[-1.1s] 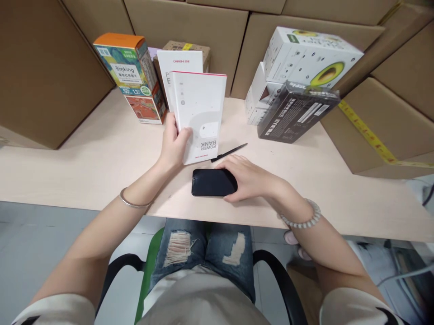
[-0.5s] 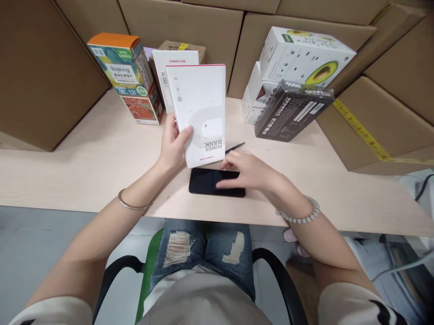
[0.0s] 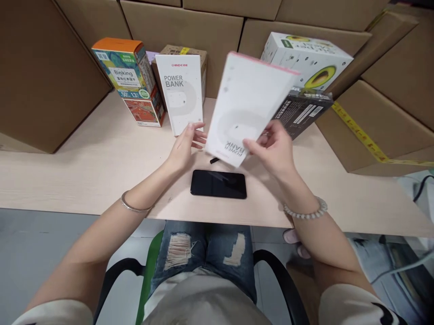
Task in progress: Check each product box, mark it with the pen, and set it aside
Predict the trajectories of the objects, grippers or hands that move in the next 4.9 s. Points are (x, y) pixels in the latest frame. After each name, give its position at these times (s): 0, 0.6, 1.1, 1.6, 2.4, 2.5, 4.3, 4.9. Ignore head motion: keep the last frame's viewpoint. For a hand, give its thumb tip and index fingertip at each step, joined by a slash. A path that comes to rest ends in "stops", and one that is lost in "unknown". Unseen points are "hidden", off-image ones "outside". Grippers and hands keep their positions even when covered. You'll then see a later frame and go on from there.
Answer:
white power bank box: (248, 108) (266, 105) (263, 104) (270, 105) (269, 101) stops
white power bank box: (182, 94) (182, 94) (182, 94) (182, 94) (185, 97) (184, 96) (244, 147) (199, 96)
black pen: (216, 160) (228, 153) (202, 142) (199, 144) stops
left hand: (196, 123)/(206, 129) (211, 160)/(210, 158) (197, 155)/(196, 154) (197, 157)/(194, 157) (187, 123)/(176, 114) (189, 122)/(178, 117) (214, 142)/(206, 129) (187, 125)/(211, 125)
right hand: (240, 142)/(250, 125) (251, 127)/(268, 124) (245, 130)/(255, 141) (252, 131)/(260, 143) (228, 155)/(238, 165) (229, 153)/(239, 164) (232, 139)/(226, 121) (231, 148)/(226, 150)

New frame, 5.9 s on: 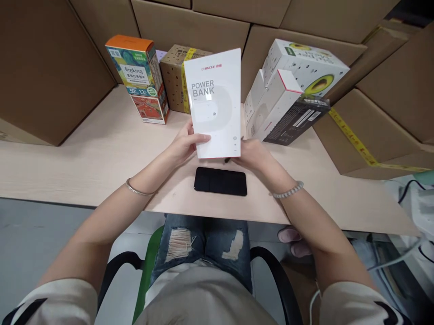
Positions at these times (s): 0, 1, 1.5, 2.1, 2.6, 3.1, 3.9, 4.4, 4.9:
white power bank box: (216, 105) (233, 126) (237, 125) (228, 117) (210, 107) (206, 107) stops
black smartphone: (220, 181) (220, 181) (220, 181) (220, 181) (220, 181) (220, 181) (235, 131) (241, 125) (238, 129)
black pen: (228, 160) (264, 169) (260, 168) (264, 137) (231, 146) (237, 144) stops
left hand: (211, 138)/(208, 119) (227, 155)/(222, 131) (228, 158)/(226, 129) (222, 146)/(215, 122) (210, 134)/(200, 113) (205, 135)/(196, 113) (207, 135)/(197, 112) stops
right hand: (229, 151)/(232, 150) (239, 147)/(241, 147) (234, 144)/(234, 151) (245, 134)/(245, 155) (231, 155)/(242, 167) (228, 199)/(224, 174) (230, 161)/(244, 123) (229, 158)/(253, 118) (229, 157)/(250, 119)

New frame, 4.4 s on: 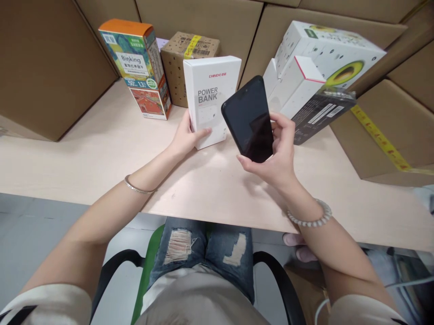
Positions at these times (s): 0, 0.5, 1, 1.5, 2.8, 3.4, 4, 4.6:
white power bank box: (211, 101) (209, 100) (211, 101) (218, 92) (318, 115) stops
black smartphone: (249, 121) (246, 125) (219, 176) (216, 179) stops
small brown carton with yellow tape: (179, 63) (179, 63) (179, 63) (179, 63) (179, 63) (179, 63) (187, 65) (201, 64)
left hand: (210, 134)/(201, 107) (213, 133)/(203, 106) (211, 133)/(201, 109) (211, 128)/(198, 108) (217, 127)/(215, 118) (221, 133)/(222, 132) (214, 136)/(215, 141) (201, 120)/(206, 131)
right hand: (234, 158)/(264, 113) (235, 157)/(260, 115) (229, 189)/(216, 166) (221, 169)/(225, 156) (305, 137)/(317, 136) (236, 129)/(242, 133) (175, 79)/(180, 47) (191, 58)/(211, 55)

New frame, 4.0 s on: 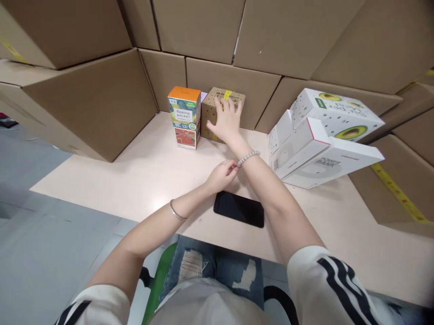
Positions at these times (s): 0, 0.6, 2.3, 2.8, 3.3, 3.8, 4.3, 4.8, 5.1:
small brown carton with yellow tape: (222, 114) (232, 111) (254, 147) (253, 143) (244, 149) (252, 146) (253, 140) (256, 153) (249, 157)
left hand: (238, 168)/(239, 172) (229, 155)/(231, 163) (209, 145)/(221, 137) (187, 128)/(209, 125) (198, 133)/(211, 131) (208, 142)/(210, 131) (214, 147)/(208, 131) (217, 140)/(217, 134) (228, 158)/(213, 134)
right hand: (210, 121)/(216, 99) (223, 105)/(238, 103) (262, 172)/(271, 147) (245, 191)/(279, 161) (245, 190)/(252, 171) (261, 180)/(274, 164) (261, 176)/(268, 167) (253, 186)/(277, 158) (254, 182)/(265, 154)

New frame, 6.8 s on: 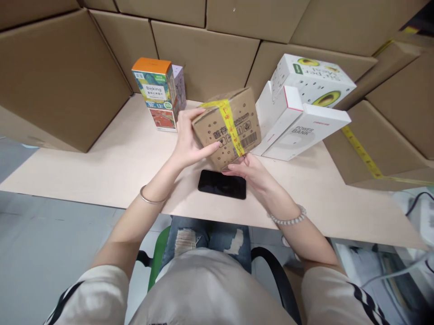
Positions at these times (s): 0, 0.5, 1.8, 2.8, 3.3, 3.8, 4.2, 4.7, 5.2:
black smartphone: (222, 185) (222, 185) (222, 185) (222, 185) (221, 184) (244, 157) (275, 134) (277, 136) (228, 175)
black pen: hidden (243, 153) (267, 179) (234, 158) (237, 159) stops
small brown carton with yellow tape: (227, 128) (220, 119) (231, 131) (213, 114) (204, 105) (210, 107) (218, 114) (217, 113) (214, 109)
left hand: (216, 152)/(200, 111) (209, 145)/(189, 104) (227, 167)/(214, 122) unknown
right hand: (226, 163)/(228, 148) (243, 158)/(243, 166) (232, 159)/(234, 164) (230, 172)/(235, 167) (231, 198)/(225, 177) (240, 190)/(250, 146) (250, 177)/(288, 130) (249, 178)/(290, 129) (234, 195)/(229, 159)

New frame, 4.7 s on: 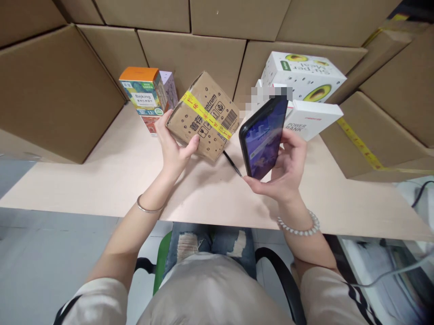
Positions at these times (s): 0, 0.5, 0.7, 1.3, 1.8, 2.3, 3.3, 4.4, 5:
black smartphone: (263, 137) (220, 179) (206, 198) (205, 196) (204, 197) (203, 196) (208, 198) stops
black pen: (233, 163) (233, 163) (233, 163) (233, 163) (233, 163) (233, 163) (231, 158) (233, 153) (249, 163)
small brown carton with yellow tape: (204, 117) (201, 115) (195, 112) (204, 113) (222, 108) (238, 101) (232, 99) stops
colorful Binking box with orange top: (144, 91) (144, 91) (144, 91) (144, 91) (144, 91) (144, 91) (145, 96) (178, 105) (213, 134)
left hand: (195, 142)/(170, 113) (191, 138)/(166, 111) (184, 134)/(161, 110) (197, 135)/(183, 116) (206, 128)/(199, 101) (218, 124)/(216, 113) (172, 122)/(137, 104) (191, 128)/(166, 113) (214, 160)/(196, 128)
right hand: (240, 180)/(277, 129) (228, 198)/(220, 163) (219, 209)/(202, 187) (217, 208)/(206, 188) (214, 210)/(203, 187) (211, 211)/(204, 186) (237, 164)/(251, 164) (241, 165)/(242, 163) (233, 164)/(230, 132)

